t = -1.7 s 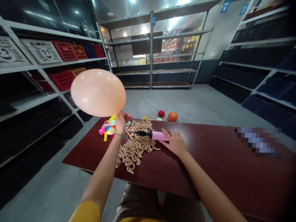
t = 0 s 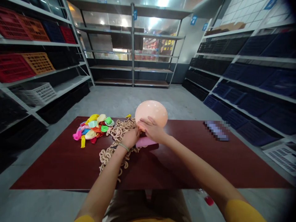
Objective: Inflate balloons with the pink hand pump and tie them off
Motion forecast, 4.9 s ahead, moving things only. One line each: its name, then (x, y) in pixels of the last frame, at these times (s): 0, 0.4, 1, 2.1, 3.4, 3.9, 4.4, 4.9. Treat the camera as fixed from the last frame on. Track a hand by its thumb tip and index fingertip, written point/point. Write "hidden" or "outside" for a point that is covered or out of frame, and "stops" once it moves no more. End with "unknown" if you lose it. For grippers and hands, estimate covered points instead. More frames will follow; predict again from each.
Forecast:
peach balloon: (152, 115) (151, 113) (156, 113) (143, 114) (145, 116) (144, 113) (156, 112) (149, 109)
short piece of beige rope: hidden hidden hidden (137, 139) (129, 124) (140, 127) (150, 122) (147, 125)
left hand: (141, 130)/(141, 132) (140, 128)/(139, 133) (139, 128)/(139, 131) (133, 129)/(132, 131) (129, 127)/(130, 128) (138, 128)/(138, 128) (146, 122)/(145, 125) (146, 124)/(145, 128)
right hand: (147, 130)/(137, 124) (142, 128)/(137, 125) (146, 127)/(139, 126) (140, 134)/(137, 135) unknown

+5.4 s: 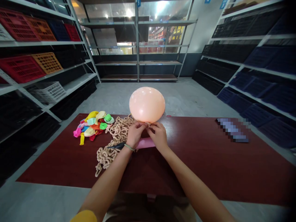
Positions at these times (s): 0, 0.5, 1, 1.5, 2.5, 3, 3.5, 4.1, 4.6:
peach balloon: (147, 105) (152, 106) (148, 109) (149, 111) (151, 110) (150, 110) (151, 109) (153, 109) (150, 105)
short piece of beige rope: (148, 125) (148, 126) (151, 127) (152, 130) (149, 128) (147, 126) (149, 125) (148, 126) (149, 130)
left hand: (147, 124)/(147, 126) (144, 124)/(144, 125) (147, 128)/(151, 125) (151, 131)/(151, 133) (149, 127)/(149, 134) (144, 121)/(148, 131) (148, 125)/(150, 128) (150, 127)/(149, 129) (150, 130)/(150, 130)
right hand: (148, 128)/(147, 127) (154, 131)/(153, 134) (157, 128)/(157, 131) (157, 127)/(157, 130) (155, 127)/(151, 126) (153, 128)/(151, 128) (154, 126)/(152, 127) (153, 128)/(151, 131) (154, 128)/(150, 127)

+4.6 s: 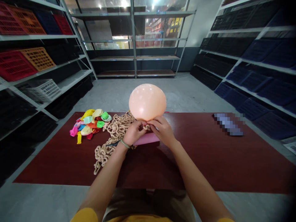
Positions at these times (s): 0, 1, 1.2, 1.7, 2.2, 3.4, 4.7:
right hand: (152, 125)/(148, 124) (151, 127)/(150, 129) (151, 127)/(149, 127) (150, 126)/(148, 124) (150, 128)/(151, 129) (154, 123)/(152, 124) (154, 123)/(152, 124)

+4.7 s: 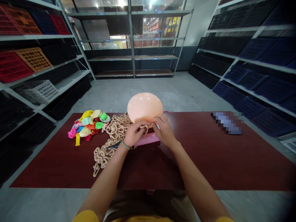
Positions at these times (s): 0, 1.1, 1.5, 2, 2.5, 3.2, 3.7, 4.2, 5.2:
peach balloon: (145, 108) (145, 108) (145, 108) (149, 108) (150, 108) (151, 105) (139, 95) (136, 110) (136, 110)
pink hand pump: (144, 139) (144, 139) (144, 139) (144, 139) (144, 139) (144, 139) (144, 139) (139, 142) (125, 140)
short piece of beige rope: (146, 128) (149, 129) (148, 128) (145, 125) (144, 127) (146, 125) (146, 111) hidden hidden
left hand: (143, 128)/(150, 125) (146, 129)/(150, 126) (145, 129)/(149, 127) (143, 124)/(144, 123) (143, 123)/(143, 123) (144, 122)/(144, 122) (145, 107)/(145, 102) (128, 113)/(130, 110) (84, 138)/(83, 143)
right hand: (153, 123)/(151, 124) (151, 125)/(150, 128) (151, 123)/(150, 126) (154, 122)/(153, 122) (152, 124)/(149, 119) (155, 123)/(153, 119) (154, 123)/(152, 120) (147, 141)/(145, 131) (135, 143)/(134, 134)

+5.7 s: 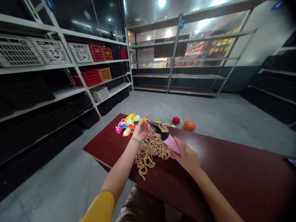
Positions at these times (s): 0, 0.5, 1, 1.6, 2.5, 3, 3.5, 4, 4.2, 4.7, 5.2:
pink hand pump: (170, 141) (172, 140) (171, 140) (173, 140) (174, 140) (174, 140) (171, 140) (175, 140) (173, 140) (173, 141) (176, 139)
yellow balloon: (144, 120) (143, 120) (144, 120) (148, 121) (154, 121) (148, 101) (136, 98) (152, 107) (135, 99) (138, 113) (150, 110)
left hand: (144, 119)/(148, 119) (147, 120)/(147, 118) (149, 120)/(149, 117) (155, 122)/(154, 121) (160, 117)/(163, 121) (156, 110)/(157, 116) (149, 105)/(148, 110) (167, 115)/(166, 121) (151, 103)/(151, 109) (154, 110)/(154, 117) (164, 116)/(166, 124)
right hand: (173, 149)/(174, 137) (177, 148)/(176, 136) (176, 148)/(176, 136) (177, 147)/(177, 136) (175, 147)/(178, 138) (177, 147)/(179, 139) (175, 148)/(177, 139) (178, 147)/(180, 139) stops

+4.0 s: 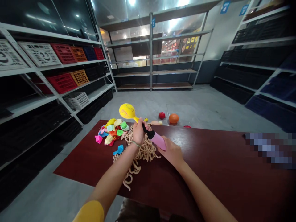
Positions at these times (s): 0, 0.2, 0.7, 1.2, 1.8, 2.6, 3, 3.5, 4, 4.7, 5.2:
pink hand pump: (157, 139) (155, 139) (155, 140) (158, 139) (159, 139) (158, 140) (165, 140) (160, 142) (162, 140) stops
yellow balloon: (127, 111) (106, 105) (113, 120) (126, 114) (126, 113) (120, 117) (127, 112) (108, 119) (120, 114) (117, 107) (121, 116)
left hand: (143, 116)/(144, 123) (125, 106)/(127, 113) (130, 113)/(132, 120) (141, 118)/(144, 126) (144, 118)/(147, 126) (135, 120)/(138, 125) (143, 119)/(146, 125) (127, 116)/(129, 122) (139, 115)/(141, 122) (135, 112)/(138, 119) (140, 117)/(142, 124)
right hand: (160, 146)/(162, 138) (159, 146)/(160, 138) (161, 146)/(161, 138) (162, 145)/(162, 137) (161, 145)/(163, 138) (164, 146)/(163, 138) (170, 145)/(169, 138) (168, 147)/(167, 139) stops

